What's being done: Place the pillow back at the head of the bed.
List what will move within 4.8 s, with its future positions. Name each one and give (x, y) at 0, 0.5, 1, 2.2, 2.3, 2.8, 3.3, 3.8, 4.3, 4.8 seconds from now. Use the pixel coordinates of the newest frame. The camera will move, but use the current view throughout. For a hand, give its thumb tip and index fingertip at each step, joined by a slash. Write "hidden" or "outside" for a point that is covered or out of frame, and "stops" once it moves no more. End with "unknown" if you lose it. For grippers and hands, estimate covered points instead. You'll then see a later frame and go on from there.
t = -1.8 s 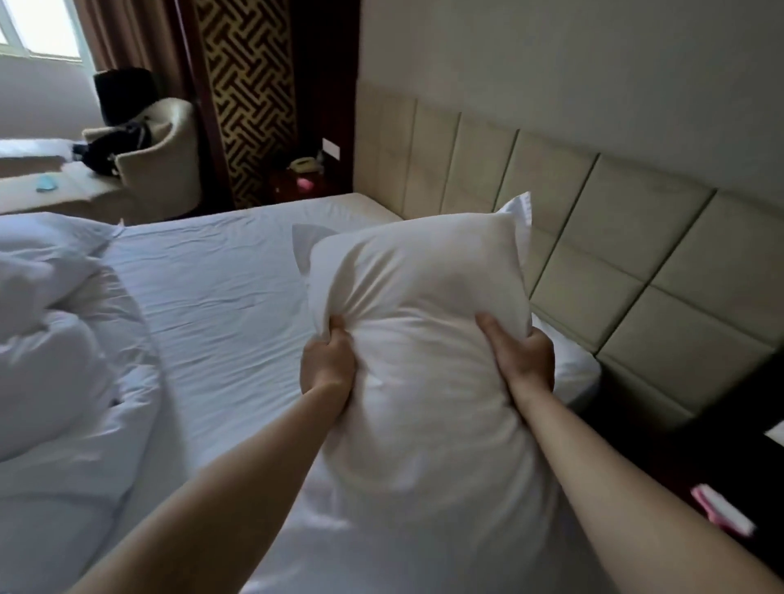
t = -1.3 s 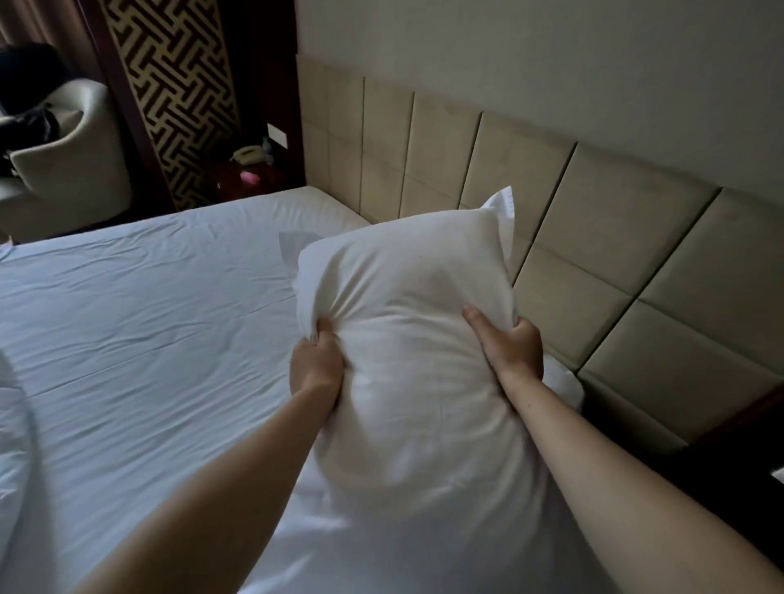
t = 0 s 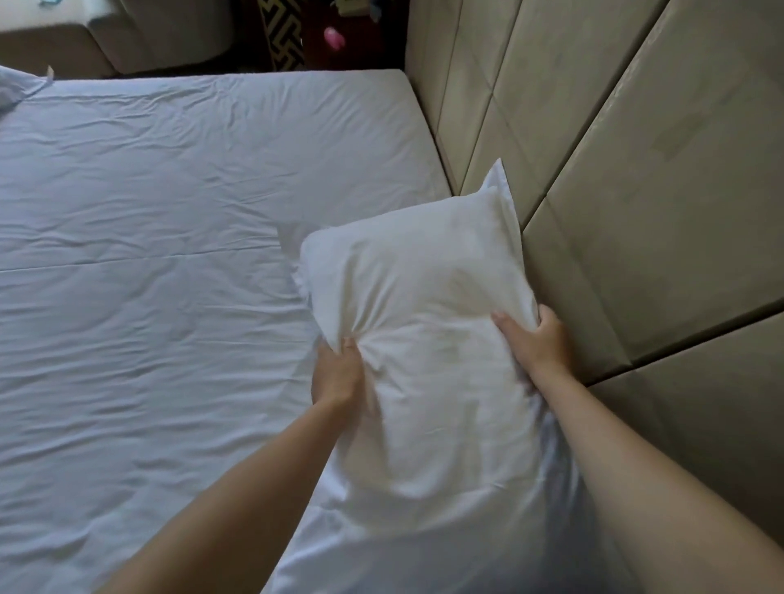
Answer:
left hand: (348, 336)/(333, 345) (367, 367)/(362, 360) (190, 387)/(201, 367) unknown
right hand: (493, 314)/(519, 313) (450, 362)/(470, 342) (266, 361)/(293, 335) outside outside outside outside outside outside outside

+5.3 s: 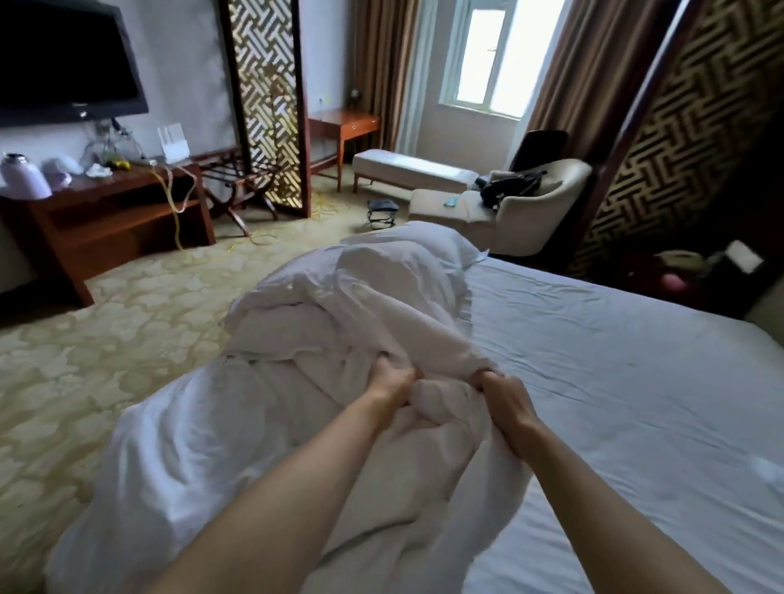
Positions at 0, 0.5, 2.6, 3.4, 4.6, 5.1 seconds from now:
white duvet: (331, 404) (357, 457) (432, 485) (386, 363) stops
left hand: (423, 374)/(414, 367) outside (649, 510)/(646, 514) (180, 499)/(181, 477) (101, 201)/(113, 201) (176, 168)/(188, 171)
right hand: (474, 380)/(464, 383) (610, 536)/(615, 502) (722, 510)/(706, 515) (262, 457)/(281, 418) (158, 219)/(184, 218) (210, 181)/(233, 186)

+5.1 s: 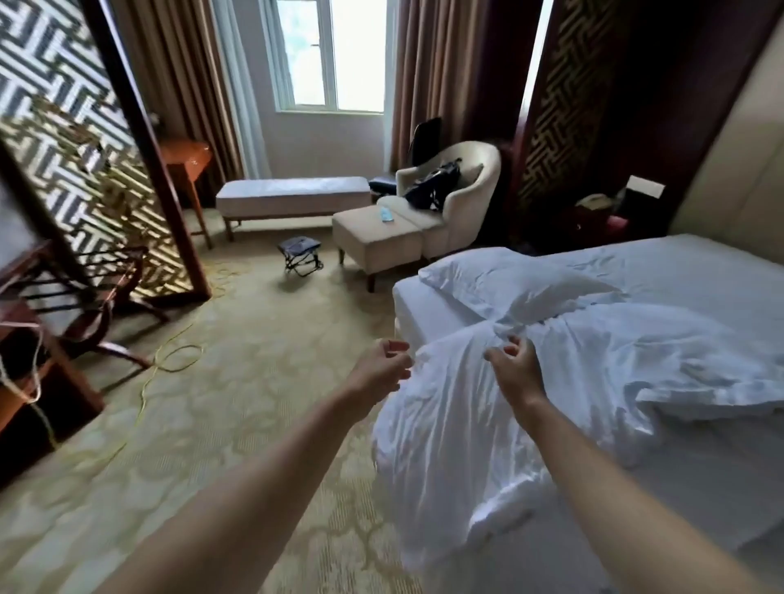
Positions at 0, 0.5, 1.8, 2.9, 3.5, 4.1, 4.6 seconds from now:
white pillow: (514, 284) (514, 284) (514, 284) (501, 268) (541, 214) (612, 174) (677, 169)
left hand: (410, 362)/(410, 351) (353, 244)/(361, 240) (472, 198)/(478, 200) (512, 253)/(515, 265) (575, 199)/(574, 210) (649, 161)/(646, 170) (719, 158)/(720, 167)
right hand: (484, 349)/(504, 336) (411, 264)/(430, 263) (473, 223)/(482, 233) (491, 254)/(469, 273) (532, 216)/(528, 228) (620, 181)/(616, 185) (700, 178)/(693, 184)

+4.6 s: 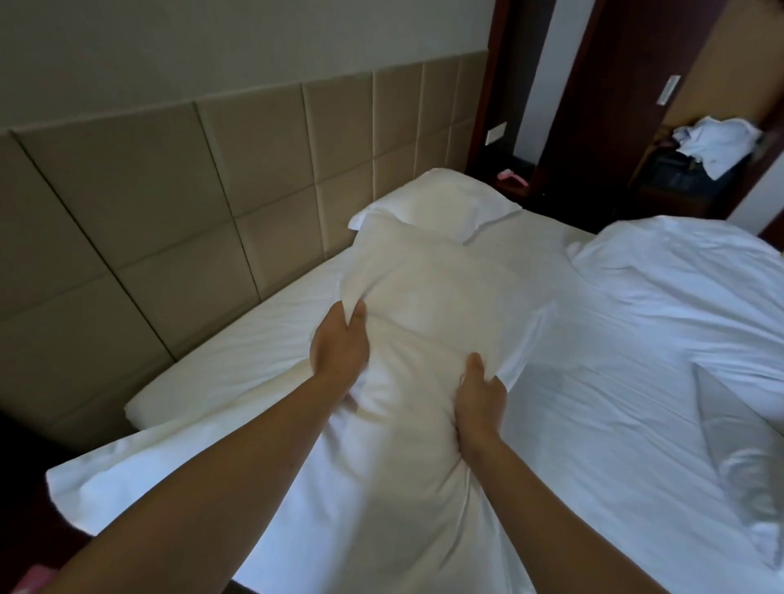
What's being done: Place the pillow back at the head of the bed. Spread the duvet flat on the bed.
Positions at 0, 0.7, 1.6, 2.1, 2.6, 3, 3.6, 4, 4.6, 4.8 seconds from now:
white pillow: (398, 404) (308, 344) (395, 294) stops
left hand: (356, 298)/(350, 306) (271, 238)/(258, 231) (449, 325)/(451, 312) outside outside unknown
right hand: (474, 355)/(458, 371) (337, 286)/(344, 289) (496, 355)/(514, 348) outside unknown

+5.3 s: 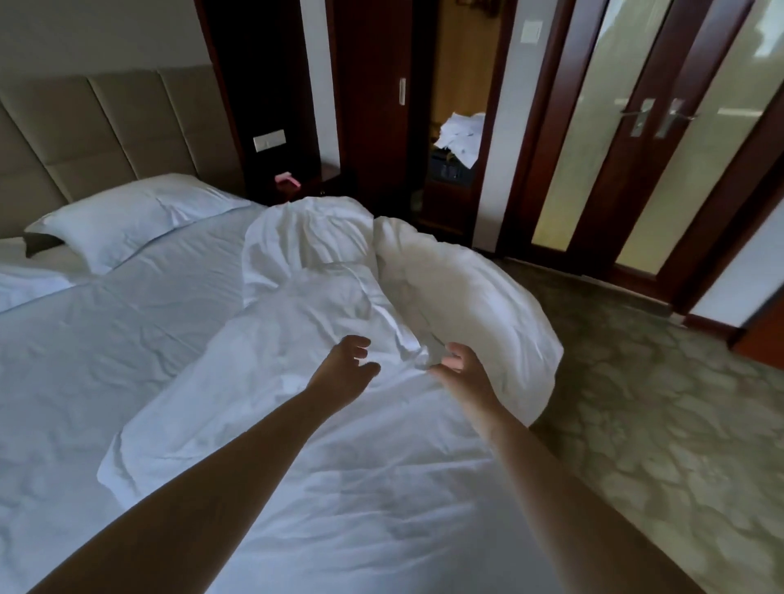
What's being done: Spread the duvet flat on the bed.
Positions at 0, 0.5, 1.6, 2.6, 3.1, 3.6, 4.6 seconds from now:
white duvet: (368, 380) (360, 358) (360, 380) (280, 519) outside outside outside
left hand: (377, 363)/(369, 340) (386, 342)/(391, 321) (340, 370)/(341, 362) outside unknown
right hand: (427, 370)/(444, 347) (397, 343)/(414, 326) (378, 371)/(384, 382) outside unknown

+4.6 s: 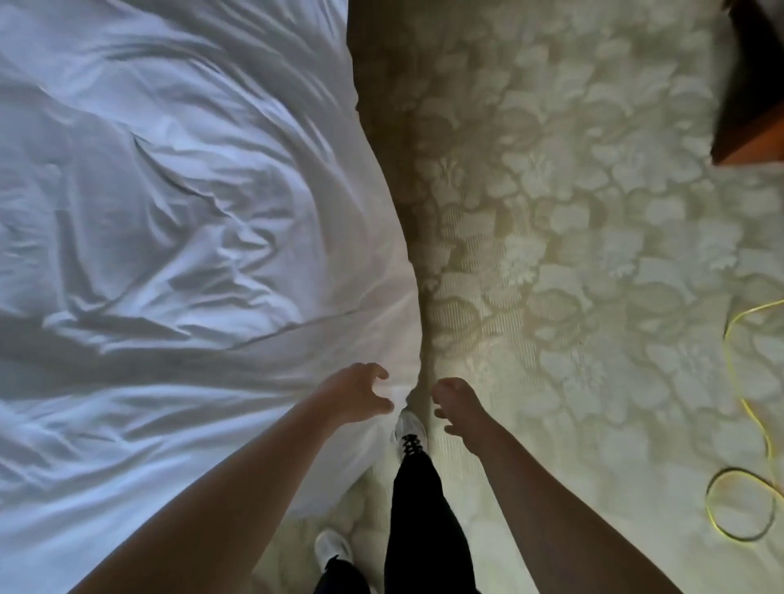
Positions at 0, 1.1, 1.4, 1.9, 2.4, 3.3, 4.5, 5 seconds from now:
white duvet: (196, 245) (210, 257) (156, 193) (95, 219) (120, 234) (18, 143) outside outside
left hand: (393, 406)/(386, 372) (326, 397)/(312, 421) (144, 359)/(103, 263) outside outside outside outside outside
right hand: (431, 394)/(427, 396) (385, 362)/(383, 356) (83, 437)/(61, 409) outside outside outside outside outside

